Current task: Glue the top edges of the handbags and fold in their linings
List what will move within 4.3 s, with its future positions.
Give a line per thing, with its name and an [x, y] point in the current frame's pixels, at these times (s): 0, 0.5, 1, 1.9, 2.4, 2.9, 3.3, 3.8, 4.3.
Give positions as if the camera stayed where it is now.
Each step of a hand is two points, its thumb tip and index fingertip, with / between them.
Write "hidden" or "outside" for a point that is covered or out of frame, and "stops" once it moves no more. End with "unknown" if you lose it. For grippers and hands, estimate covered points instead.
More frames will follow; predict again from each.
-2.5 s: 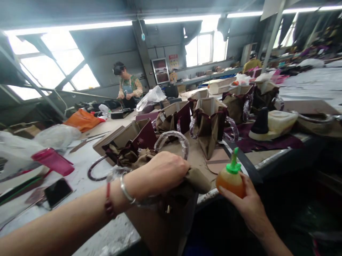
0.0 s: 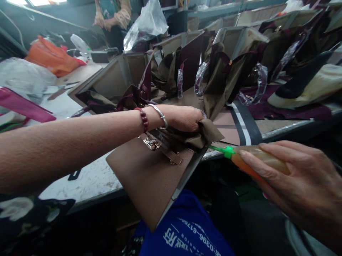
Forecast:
tan handbag with olive lining: [158, 167] [158, 167] [157, 167] [147, 168] [155, 141] [164, 148] [166, 156] [161, 159] [150, 164]
glue bottle with green nozzle: hidden hidden [232, 189] [226, 208] [234, 190] [230, 173] [227, 172] [227, 170] [217, 193]
left hand: [194, 129]/[195, 132] [194, 129]/[193, 132] [192, 128]/[191, 131] [178, 115]/[178, 119] [186, 92]/[185, 100] [186, 115]/[186, 120] [169, 134]/[171, 138] [159, 145]/[160, 149] [148, 161]/[155, 158]

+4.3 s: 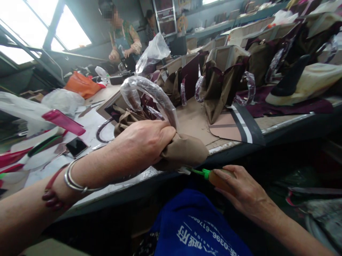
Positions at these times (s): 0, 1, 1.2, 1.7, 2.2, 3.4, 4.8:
tan handbag with olive lining: [166, 146] [149, 172] [149, 171] [148, 172] [148, 172] [153, 167] [150, 172]
glue bottle with green nozzle: [222, 179] [220, 186] [219, 191] [219, 186] [217, 192] [204, 223] [204, 214]
left hand: [164, 142]/[168, 143] [127, 200]/[146, 193] [127, 203]/[144, 193] [128, 202]/[142, 195] [124, 202]/[142, 193] [128, 198]/[140, 193] [128, 199]/[136, 196]
right hand: [220, 184]/[214, 171] [214, 190]/[213, 174] [213, 197]/[211, 179] [213, 190]/[213, 174] [212, 197]/[211, 179] [202, 225]/[198, 204] [199, 220]/[197, 202]

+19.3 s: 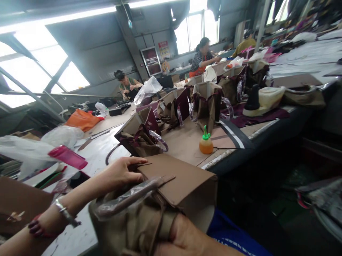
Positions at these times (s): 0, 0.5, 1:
tan handbag with olive lining: [163, 196] [159, 203] [191, 206]
right hand: [141, 242]/[126, 249] [136, 196]/[113, 196] unknown

